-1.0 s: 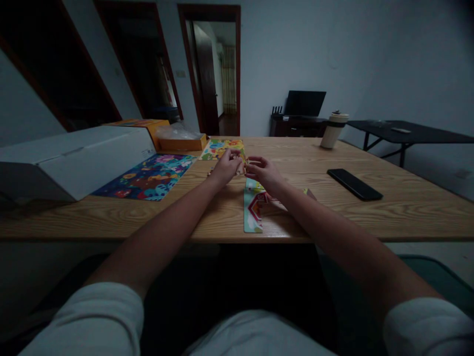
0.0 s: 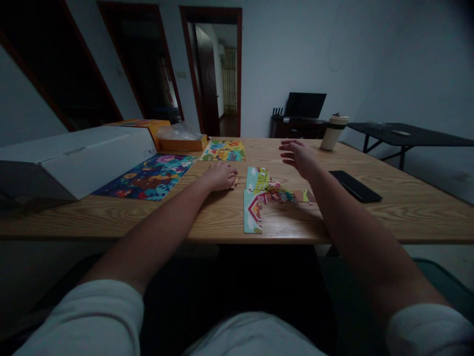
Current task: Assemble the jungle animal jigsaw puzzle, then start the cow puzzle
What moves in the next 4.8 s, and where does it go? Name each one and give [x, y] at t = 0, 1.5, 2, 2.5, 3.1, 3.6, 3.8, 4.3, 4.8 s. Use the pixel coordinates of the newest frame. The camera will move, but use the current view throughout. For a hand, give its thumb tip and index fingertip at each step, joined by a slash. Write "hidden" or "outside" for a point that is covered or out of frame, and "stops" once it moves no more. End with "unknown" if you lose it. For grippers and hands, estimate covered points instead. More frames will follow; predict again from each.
yellow-green puzzle pieces: [261, 184] [259, 184] [260, 185] [260, 185] [267, 172] [225, 166] [224, 175] hidden hidden
light blue puzzle corner section: [255, 172] [255, 172] [255, 172] [255, 172] [255, 172] [255, 172] [251, 173] [254, 175] [241, 153]
left hand: [236, 178]/[237, 179] [254, 190]/[252, 190] [255, 188]/[253, 186] [245, 176]/[247, 175] [262, 169]/[263, 172] [224, 167]/[229, 159] [222, 171]/[227, 168] [223, 170]/[229, 166] [233, 161]/[233, 156]
right hand: [285, 147]/[282, 144] [262, 176]/[261, 167] [262, 179]/[259, 179] [260, 193]/[265, 188] [262, 180]/[259, 165] [253, 169]/[255, 159] [247, 175]/[254, 167] [254, 176]/[259, 175] [244, 156]/[244, 155]

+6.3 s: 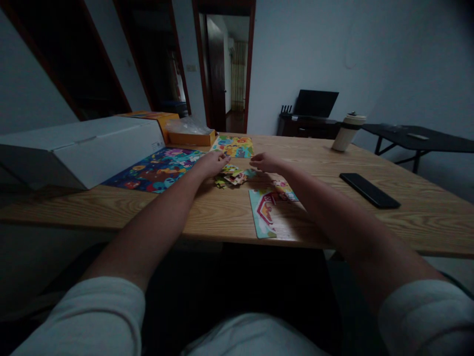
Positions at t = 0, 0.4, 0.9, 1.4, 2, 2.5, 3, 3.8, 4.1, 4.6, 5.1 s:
multicolored strip of puzzle pieces: [289, 196] [293, 192] [294, 191] [297, 193] [274, 168] [273, 175] [271, 175] [258, 180] [258, 180] [257, 178] [251, 175]
left hand: [230, 159]/[226, 164] [264, 205]/[266, 191] [265, 213]/[270, 193] [266, 214]/[268, 195] [272, 182]/[275, 176] [267, 184]/[270, 172] [268, 180]/[265, 177] [262, 177]/[260, 175] [262, 176]/[260, 173] [262, 175]/[260, 172] [258, 170]/[255, 166]
right hand: [250, 165]/[251, 167] [293, 203]/[282, 183] [293, 203]/[285, 186] [296, 193]/[288, 184] [278, 166]/[280, 160] [279, 174]/[276, 170] [273, 174]/[271, 174] [280, 199]/[276, 189] [279, 199]/[282, 193] [285, 199]/[282, 181] [291, 197]/[293, 194]

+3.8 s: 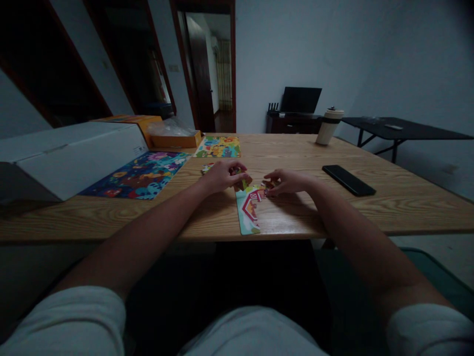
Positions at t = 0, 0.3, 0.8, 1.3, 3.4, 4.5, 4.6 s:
pile of loose puzzle pieces: [206, 170] [206, 170] [206, 170] [206, 170] [206, 170] [216, 174] [216, 174]
red and white puzzle pieces: [270, 185] [270, 186] [273, 184] [276, 185] [264, 177] [242, 169] [242, 169]
left hand: [247, 176]/[245, 174] [247, 175]/[245, 172] [246, 173]/[245, 171] [243, 169]/[240, 166] [248, 170]/[243, 167] [229, 182]/[225, 166] [230, 183]/[226, 166]
right hand: [267, 196]/[263, 187] [266, 196]/[269, 190] [272, 195]/[269, 178] [277, 193]/[280, 190] [263, 174]/[261, 172] [244, 166]/[248, 170] [245, 166]/[249, 170]

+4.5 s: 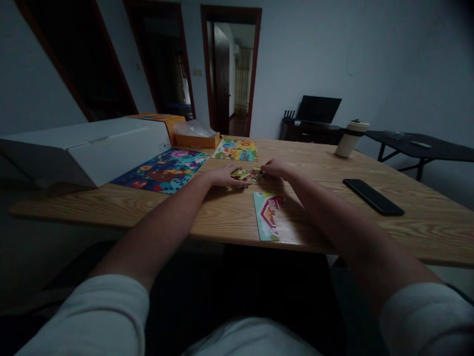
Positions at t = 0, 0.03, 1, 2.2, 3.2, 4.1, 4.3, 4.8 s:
puzzle section with red barn picture: [267, 220] [267, 220] [267, 220] [267, 220] [267, 220] [261, 236] [260, 221] [270, 179]
barn roof puzzle piece: [267, 199] [267, 199] hidden [270, 201] [276, 180] [271, 183] stops
left hand: [246, 185]/[242, 168] [247, 186]/[243, 168] [256, 211]/[266, 178] [256, 201]/[263, 175] [255, 179]/[255, 165] [252, 170]/[252, 163] stops

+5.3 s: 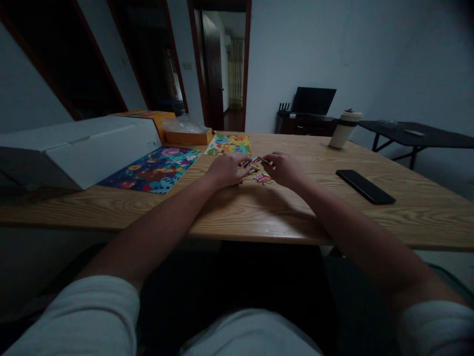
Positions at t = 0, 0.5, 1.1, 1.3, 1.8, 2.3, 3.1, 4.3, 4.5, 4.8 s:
puzzle section with red barn picture: [255, 161] [269, 161] [253, 176] [256, 171] [282, 169] hidden hidden hidden hidden hidden
pile of loose puzzle pieces: [246, 173] [246, 173] [239, 172] [243, 172] [267, 171] [261, 171] [262, 169] [272, 167] stops
green and pink puzzle piece: hidden hidden hidden hidden hidden [245, 177] [248, 177] [250, 194] stops
pink puzzle piece: hidden hidden hidden hidden hidden hidden [264, 178] [266, 191] [266, 197] [268, 196]
left hand: [251, 168]/[251, 162] [249, 168]/[250, 169] [241, 175]/[239, 160] [247, 181]/[245, 165] [275, 181]/[271, 163] [245, 177]/[242, 167] [246, 180]/[245, 177] [248, 205]/[254, 195] stops
right hand: [264, 163]/[262, 163] [271, 164]/[269, 166] [260, 182]/[258, 181] [262, 176]/[262, 176] [289, 172]/[284, 170] [263, 178]/[260, 164] [275, 171]/[275, 166] [277, 194]/[266, 187] [271, 201]/[263, 198] [272, 201]/[268, 198]

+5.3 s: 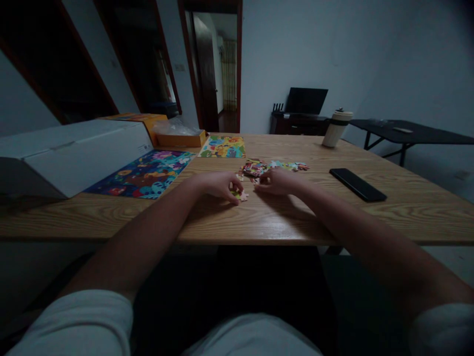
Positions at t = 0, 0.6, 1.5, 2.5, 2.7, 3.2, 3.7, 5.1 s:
green and pink puzzle piece: [240, 195] [266, 194] [259, 190] [243, 192] stops
pink puzzle piece: [258, 183] [281, 187] [263, 202] [285, 198] stops
reddish puzzle piece: hidden hidden hidden hidden [254, 162] [256, 156] [260, 166] [297, 144]
left hand: [239, 205]/[243, 196] [261, 197]/[261, 189] [258, 194]/[258, 190] [241, 197]/[243, 192] stops
right hand: [257, 188]/[263, 187] [288, 191]/[280, 185] [278, 210]/[269, 203] [252, 173]/[251, 162] [254, 167]/[255, 156] [259, 156]/[262, 159] [257, 172]/[260, 166] [294, 149]/[301, 152]

